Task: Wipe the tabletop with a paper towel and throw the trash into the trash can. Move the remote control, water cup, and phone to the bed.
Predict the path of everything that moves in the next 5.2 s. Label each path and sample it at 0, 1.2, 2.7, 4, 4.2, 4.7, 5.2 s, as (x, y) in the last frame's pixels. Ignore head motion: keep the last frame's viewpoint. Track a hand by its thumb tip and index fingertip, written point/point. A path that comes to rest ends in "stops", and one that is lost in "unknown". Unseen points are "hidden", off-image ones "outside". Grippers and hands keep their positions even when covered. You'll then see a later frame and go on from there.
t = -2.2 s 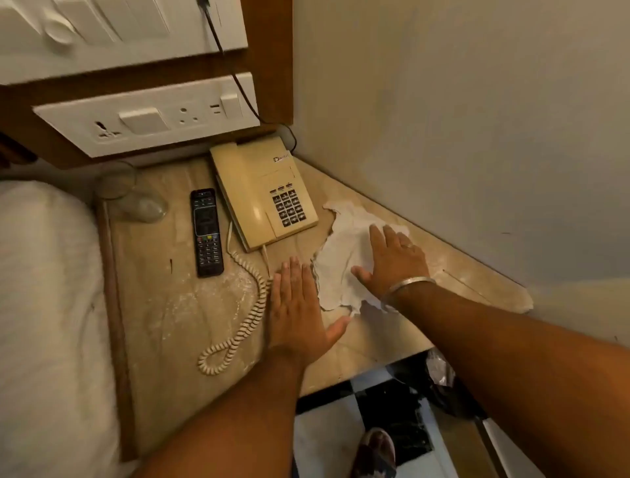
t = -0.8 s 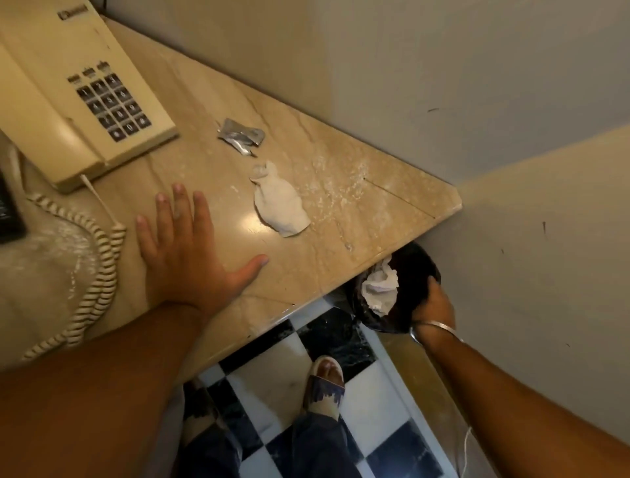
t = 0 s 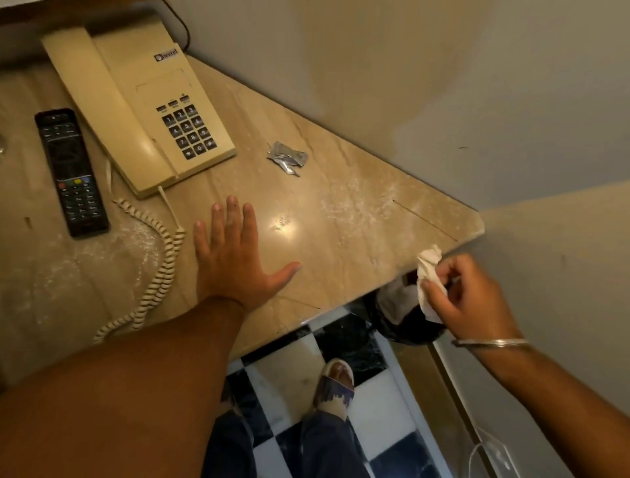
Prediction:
small crumpled white tissue: (430, 283) (396, 308) stops
silver foil wrapper: (287, 158) (272, 172) (388, 301) hidden hidden hidden hidden
black remote control: (72, 172) (72, 172) (72, 172) outside outside outside outside
left hand: (296, 260)/(242, 203) (295, 260)/(243, 206) (282, 271)/(228, 211) outside unknown
right hand: (426, 282)/(440, 278) (297, 178)/(295, 166) (377, 316)/(375, 308) outside outside outside (160, 87)/(199, 97)

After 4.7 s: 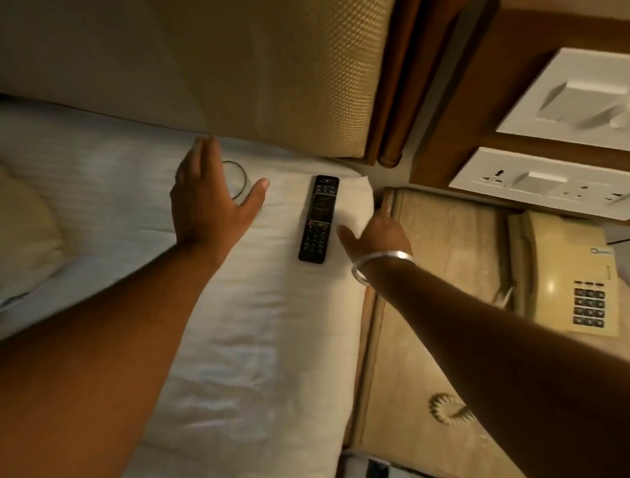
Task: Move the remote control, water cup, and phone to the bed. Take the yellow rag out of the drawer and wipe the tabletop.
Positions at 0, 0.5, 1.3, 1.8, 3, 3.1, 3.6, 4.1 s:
beige corded telephone: (566, 274) (560, 272) (272, 394) (265, 339) stops
left hand: (277, 187)/(235, 147) (573, 272)/(510, 261) (252, 423)/(242, 385) (281, 371)/(259, 332) (498, 425)/(492, 379) stops
right hand: (350, 233)/(379, 226) (584, 269)/(593, 281) (311, 398)/(305, 411) (362, 434)/(355, 415) outside outside outside outside

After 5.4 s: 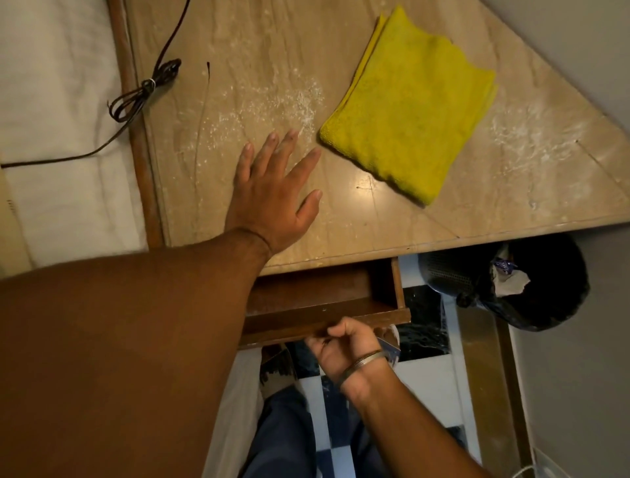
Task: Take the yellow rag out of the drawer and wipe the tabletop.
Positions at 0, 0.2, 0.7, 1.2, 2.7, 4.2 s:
wooden drawer: (323, 304) (316, 270) hidden hidden hidden hidden
yellow rag: (408, 106) (408, 106) (412, 89) (471, 61) (567, 137) outside
left hand: (313, 190)/(309, 147) (312, 189)/(310, 147) (314, 132)/(284, 85) (323, 147)/(298, 97) (425, 137)/(396, 69) (256, 112)/(222, 67)
right hand: (322, 331)/(321, 307) (314, 290)/(319, 270) (358, 86)/(406, 49) (427, 87)/(439, 48) (546, 135)/(542, 101) outside

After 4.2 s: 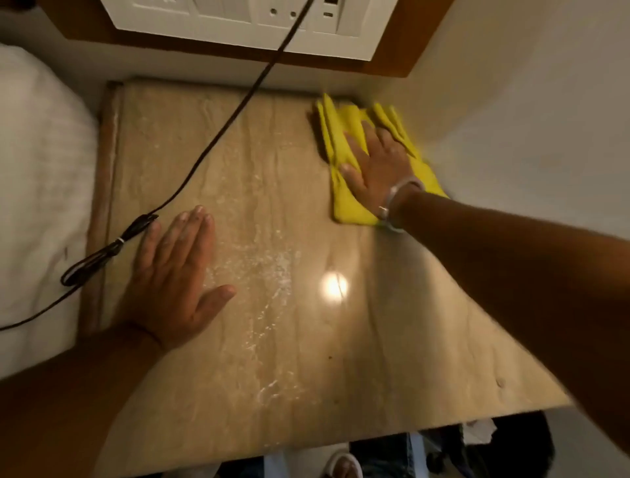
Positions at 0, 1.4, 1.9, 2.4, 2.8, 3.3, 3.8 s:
yellow rag: (372, 163) (397, 339) (264, 162) (239, 146) (207, 159) (224, 146) (217, 144)
left hand: (232, 275)/(204, 221) (233, 280)/(201, 222) (232, 283)/(209, 225) (274, 155)/(253, 118) (260, 178)/(247, 134) (272, 141)/(249, 105) (275, 186)/(245, 155)
right hand: (326, 173)/(334, 141) (374, 349)/(353, 304) (311, 174)/(328, 145) (341, 199)/(356, 167) (340, 197)/(354, 166) (344, 197)/(357, 166) (351, 198)/(356, 166)

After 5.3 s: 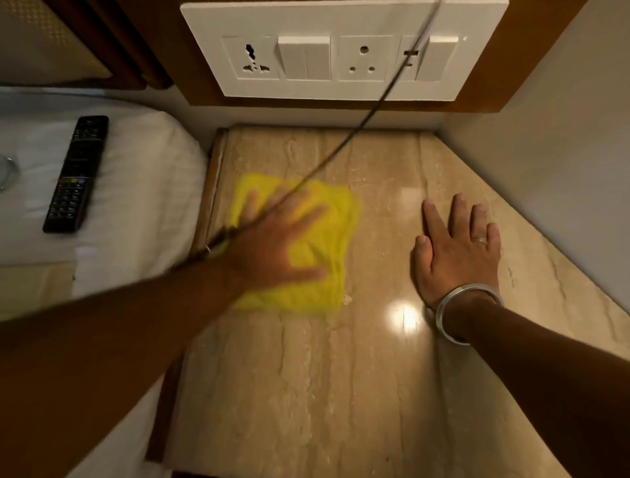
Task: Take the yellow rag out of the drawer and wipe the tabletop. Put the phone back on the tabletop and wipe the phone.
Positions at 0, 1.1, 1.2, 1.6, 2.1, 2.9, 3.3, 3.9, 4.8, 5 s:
beige corded telephone: (34, 288) (34, 288) (34, 288) hidden hidden outside (127, 302) (414, 195) (408, 201) (398, 220)
yellow rag: (291, 244) (360, 347) (457, 404) (411, 382) (444, 191) (388, 379) (388, 379) (388, 379) (521, 333) (519, 331)
left hand: (329, 271)/(325, 208) (291, 244)/(274, 208) (303, 249)/(282, 209) (305, 250)/(293, 211) (303, 249)/(285, 207) outside (134, 276)/(101, 257) (413, 180)/(349, 149) (400, 192)/(392, 134) (387, 209)/(381, 151)
right hand: (424, 236)/(434, 202) (346, 391)/(343, 337) (418, 450)/(394, 388) (383, 417)/(381, 356) (385, 189)/(400, 162) outside/(22, 364) (202, 274)/(191, 274) (471, 184)/(463, 186) (523, 274)/(506, 255) (478, 297)/(503, 261)

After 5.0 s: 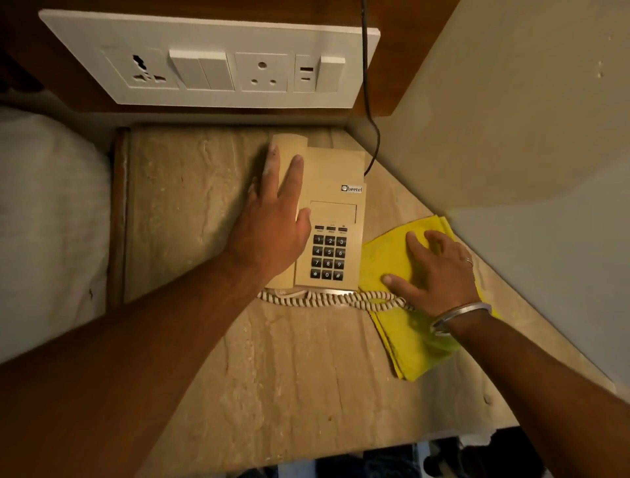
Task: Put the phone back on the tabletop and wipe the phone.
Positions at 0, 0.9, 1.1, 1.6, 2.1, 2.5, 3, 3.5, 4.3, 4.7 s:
yellow rag: (421, 294) (343, 155) (355, 241) (353, 224) (350, 157) (345, 187) (352, 269) (287, 155) (311, 216) (309, 203)
left hand: (307, 207)/(295, 153) (332, 202)/(280, 152) (335, 206)/(278, 149) (340, 205)/(280, 150) (336, 203)/(279, 149) (336, 203)/(280, 150) (331, 198)/(282, 149) (307, 259)/(260, 211) (274, 140)/(261, 170) (282, 136)/(277, 139)
right hand: (389, 273)/(407, 238) (316, 172)/(322, 142) (323, 288)/(319, 255) (324, 266)/(322, 233) (324, 183)/(327, 156) (318, 195)/(321, 171) (344, 304)/(327, 272) (286, 166)/(253, 121) (324, 220)/(288, 186) (323, 236)/(299, 206)

